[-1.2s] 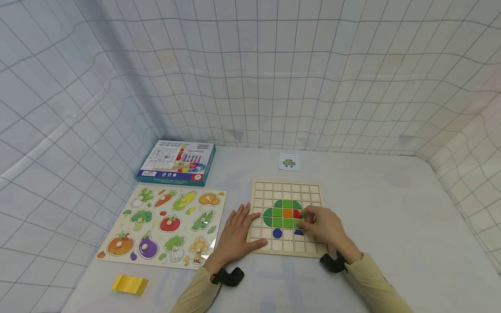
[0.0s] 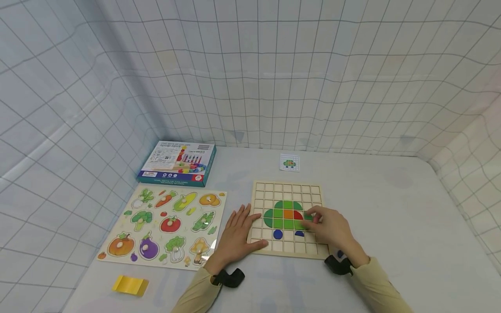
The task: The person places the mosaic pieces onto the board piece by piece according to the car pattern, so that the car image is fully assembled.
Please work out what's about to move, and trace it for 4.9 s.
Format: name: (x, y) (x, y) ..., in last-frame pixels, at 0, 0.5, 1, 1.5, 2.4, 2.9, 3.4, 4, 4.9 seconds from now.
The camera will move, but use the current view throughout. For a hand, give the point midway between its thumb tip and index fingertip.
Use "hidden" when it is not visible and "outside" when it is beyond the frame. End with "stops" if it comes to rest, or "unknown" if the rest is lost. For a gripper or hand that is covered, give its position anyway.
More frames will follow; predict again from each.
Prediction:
blue semicircle mosaic piece: (340, 254) (340, 254) (342, 251) (345, 250) (344, 247) (344, 248) (338, 240) (301, 238) (300, 237)
right hand: (297, 220) (331, 236) (333, 252) (334, 253) (335, 249) (335, 250) (329, 241) (295, 239) (294, 236)

